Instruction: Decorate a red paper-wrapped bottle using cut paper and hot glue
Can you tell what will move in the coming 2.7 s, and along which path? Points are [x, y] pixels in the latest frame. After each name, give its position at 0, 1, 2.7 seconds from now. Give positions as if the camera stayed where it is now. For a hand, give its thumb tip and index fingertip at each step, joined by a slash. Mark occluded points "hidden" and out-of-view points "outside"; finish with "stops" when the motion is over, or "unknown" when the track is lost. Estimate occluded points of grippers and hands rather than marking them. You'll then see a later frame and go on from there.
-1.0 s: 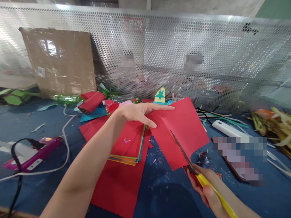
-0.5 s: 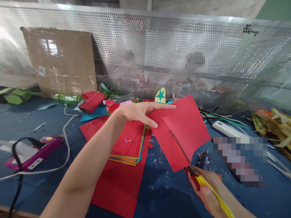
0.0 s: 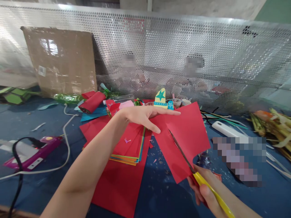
red paper sheet: [182, 139] [182, 139] [185, 145]
yellow-handled scissors: [197, 176] [197, 174] [193, 168]
left hand: [162, 135]/[182, 116] [162, 136]/[184, 117] [165, 142]/[189, 120]
right hand: [198, 186]/[182, 183] [200, 181]/[178, 173] [188, 173]/[171, 150]

